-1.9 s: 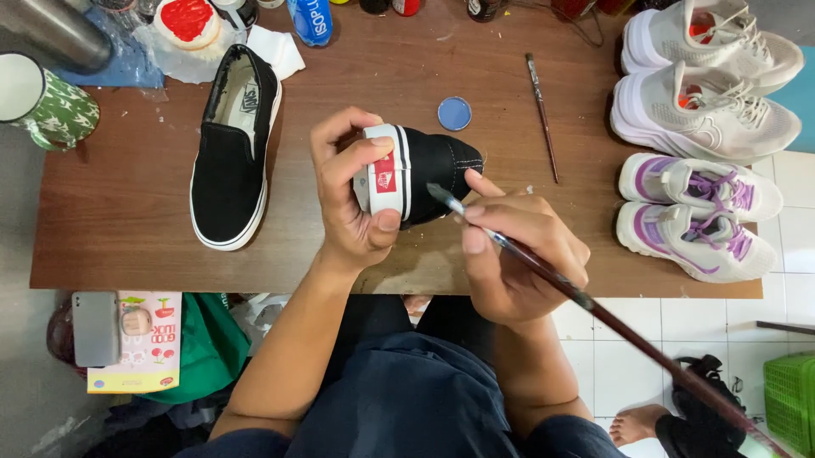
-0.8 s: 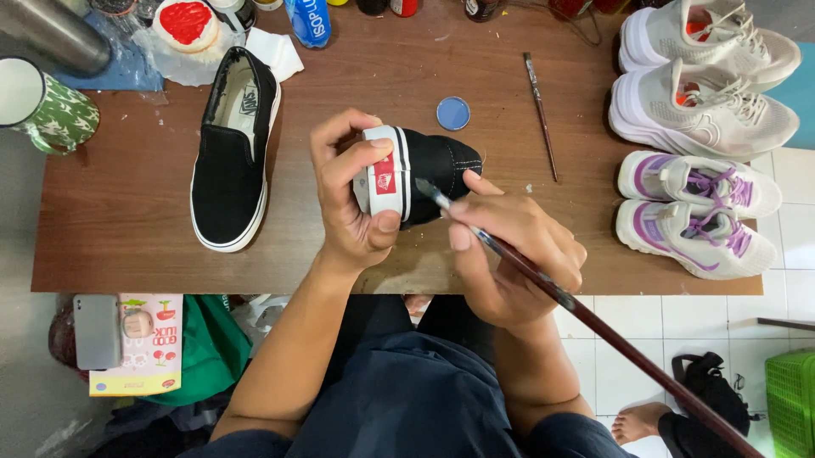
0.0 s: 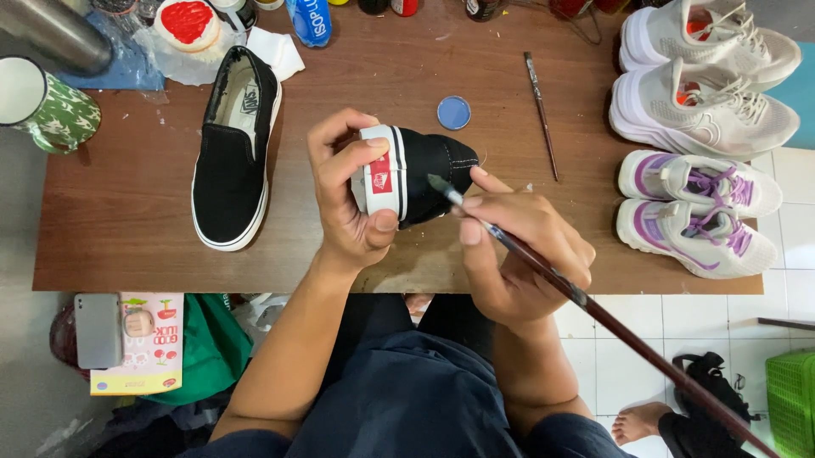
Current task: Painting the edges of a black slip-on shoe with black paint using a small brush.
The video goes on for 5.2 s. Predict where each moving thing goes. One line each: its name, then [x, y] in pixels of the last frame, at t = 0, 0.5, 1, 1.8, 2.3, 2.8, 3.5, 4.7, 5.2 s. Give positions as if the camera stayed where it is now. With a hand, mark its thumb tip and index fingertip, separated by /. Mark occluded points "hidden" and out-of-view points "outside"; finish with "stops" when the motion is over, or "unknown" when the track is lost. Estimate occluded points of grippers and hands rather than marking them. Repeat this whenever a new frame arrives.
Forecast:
long brown-handled paintbrush: [602, 316] [599, 317] [602, 313] [614, 318] [612, 321] [609, 322] [600, 332] [591, 326] [584, 327]
right hand: [467, 217]/[472, 211] [458, 218]/[461, 215] [467, 218]/[471, 212] [469, 227]/[473, 223] [477, 227]/[482, 226] [479, 221]/[489, 220] [466, 232]/[472, 228] stops

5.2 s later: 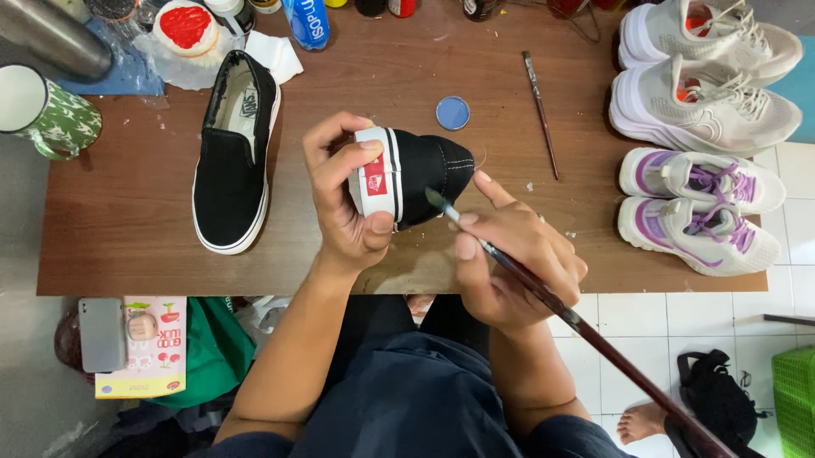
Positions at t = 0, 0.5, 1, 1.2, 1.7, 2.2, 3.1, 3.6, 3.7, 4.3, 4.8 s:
black slip-on shoe with white sole: [407, 178] [411, 177] [410, 177] [411, 178] [408, 177] [410, 178] [409, 205] [412, 239] [416, 237] [417, 233] [410, 236]
long brown-handled paintbrush: [582, 327] [576, 335] [572, 337] [579, 339] [580, 337] [579, 340] [619, 344] [621, 373] [624, 379] [602, 373] [616, 361]
left hand: [388, 223]/[372, 148] [392, 222]/[377, 150] [392, 225]/[375, 150] [390, 224]/[376, 150] [388, 223]/[375, 148] [389, 226]/[375, 150] [390, 259]/[375, 189] [362, 260]/[385, 212] [365, 268]/[388, 215] [380, 266]/[392, 211] [369, 285]/[388, 225]
right hand: [460, 236]/[465, 229] [454, 247]/[457, 243] [442, 245]/[446, 241] [440, 246]/[440, 242] [439, 250]/[439, 247] [435, 245]/[436, 245] [452, 283]/[451, 278] [479, 320]/[470, 306] [475, 319]/[469, 307] [464, 290]/[469, 283] [458, 317]/[456, 311]

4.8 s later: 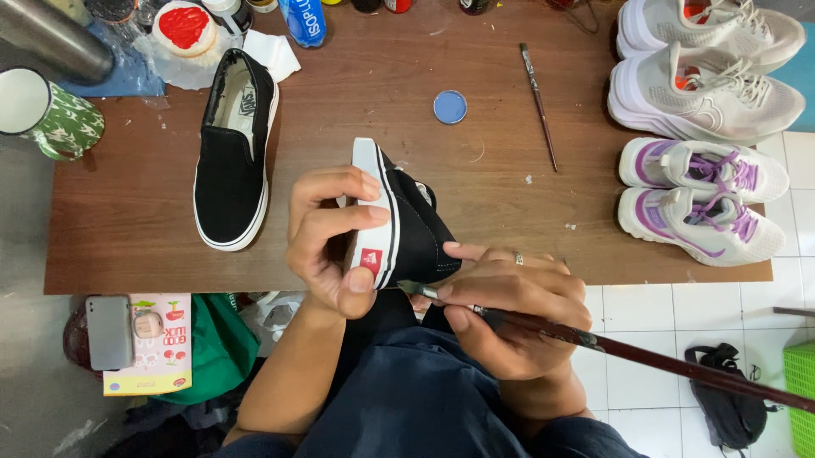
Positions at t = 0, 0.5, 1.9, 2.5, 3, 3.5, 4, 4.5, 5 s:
black slip-on shoe with white sole: [400, 225] [400, 241] [399, 248] [394, 245] [396, 247] stops
long brown-handled paintbrush: [605, 345] [609, 312] [612, 296] [612, 331] [616, 328] [616, 309] [614, 296] [608, 292] [605, 303]
left hand: [359, 273]/[379, 215] [358, 299]/[383, 241] [342, 313]/[375, 255] [340, 309]/[372, 250] [340, 309]/[372, 250] [336, 310]/[369, 253] [334, 320]/[372, 259] stops
right hand: [448, 305]/[447, 298] [463, 297]/[459, 287] [470, 300]/[461, 289] [467, 287]/[471, 283] [472, 290]/[473, 287] [475, 287]/[467, 282] [472, 283]/[464, 275] [469, 275]/[461, 271] [466, 287]/[457, 278]

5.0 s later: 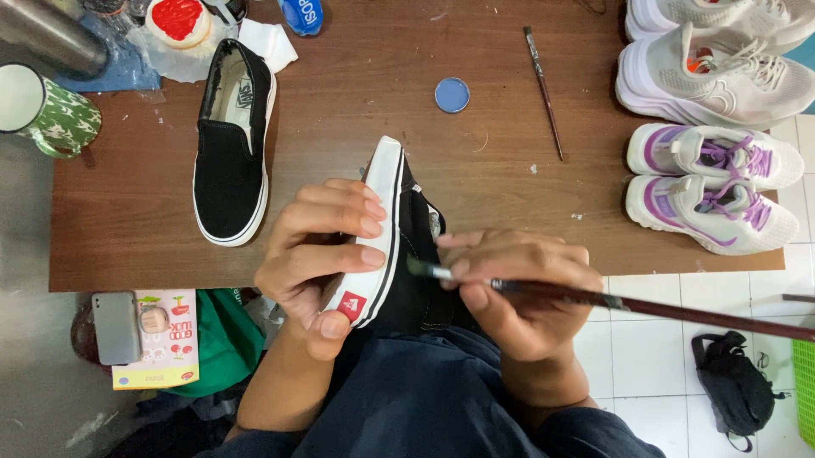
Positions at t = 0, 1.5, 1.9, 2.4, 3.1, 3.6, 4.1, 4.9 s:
black slip-on shoe with white sole: [399, 247] [399, 248] [395, 243] [394, 237] [400, 240] [398, 234] [395, 228] [393, 217]
long brown-handled paintbrush: [613, 302] [609, 319] [609, 330] [597, 360] [570, 378] [553, 372] [538, 374] [544, 347]
left hand: [334, 324]/[376, 260] [338, 322]/[377, 257] [350, 307]/[383, 247] [364, 277]/[389, 215] [375, 238]/[390, 192] [357, 216]/[371, 180] [355, 206]/[370, 177] [351, 187]/[367, 165]
right hand: [467, 286]/[458, 276] [460, 271]/[459, 266] [459, 288]/[464, 280] [457, 283]/[459, 276] [443, 309]/[443, 305] [444, 287]/[443, 290] [431, 290]/[421, 308] [437, 259]/[444, 263]

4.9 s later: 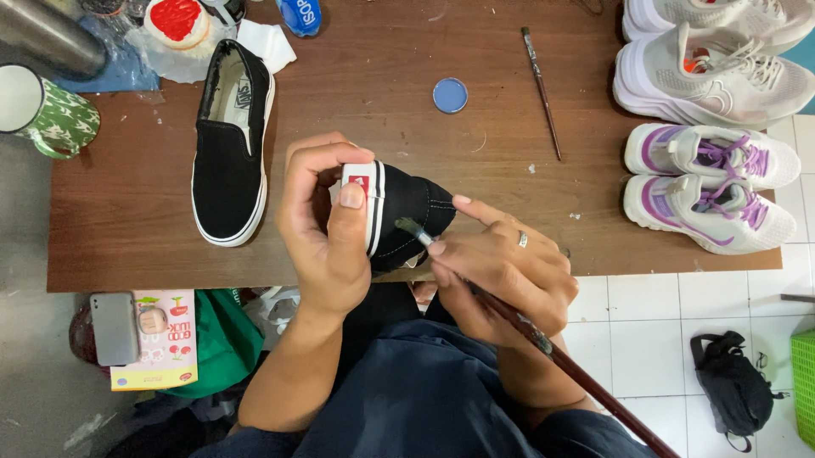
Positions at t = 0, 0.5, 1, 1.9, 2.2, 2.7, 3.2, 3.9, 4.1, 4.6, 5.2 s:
black slip-on shoe with white sole: [392, 214] [380, 210] [379, 194] [379, 192] [384, 192] [388, 187] [399, 182] [388, 181] stops
long brown-handled paintbrush: [542, 342] [585, 175] [539, 70] [541, 71] [545, 82] [607, 251] [577, 309] [572, 306] [572, 304] [564, 313] [563, 318]
left hand: [350, 184]/[366, 162] [323, 183]/[346, 156] [330, 202]/[340, 143] [328, 201]/[338, 139] [335, 203]/[343, 133] [343, 218]/[347, 133] [357, 210]/[359, 131] [344, 203]/[351, 123] stops
right hand: [435, 255]/[443, 260] [530, 144]/[530, 140] [476, 84]/[474, 93] [477, 84]/[474, 91] [505, 81]/[498, 85] [499, 242]/[506, 224] [446, 232]/[455, 230] [442, 237]/[461, 222] [441, 229]/[460, 221] [433, 239]/[436, 235] [430, 245]/[429, 239]

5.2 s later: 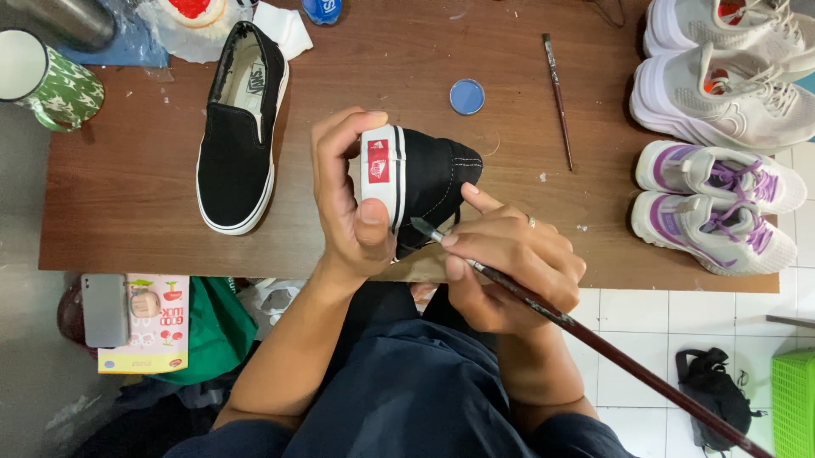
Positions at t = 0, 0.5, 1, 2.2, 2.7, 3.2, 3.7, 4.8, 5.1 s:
black slip-on shoe with white sole: [414, 184] [414, 183] [408, 182] [413, 219] [411, 221] [411, 223] [410, 224] [414, 220] [417, 226]
long brown-handled paintbrush: [590, 337] [560, 329] [561, 337] [585, 321] [594, 328] [604, 338] [606, 340] [613, 337] [619, 340]
left hand: [370, 203]/[377, 121] [371, 201]/[379, 120] [361, 196]/[370, 116] [377, 162]/[387, 122] [374, 164]/[385, 124] [372, 163]/[384, 125] [373, 169]/[385, 128] [386, 230]/[392, 153] [390, 249]/[395, 166]
right hand: [454, 252]/[452, 245] [450, 238]/[451, 235] [441, 250]/[439, 249] [449, 227]/[445, 219] [452, 236]/[449, 230] [442, 247]/[437, 253] [445, 247]/[438, 245] [465, 271]/[473, 266] [473, 281]/[478, 278]

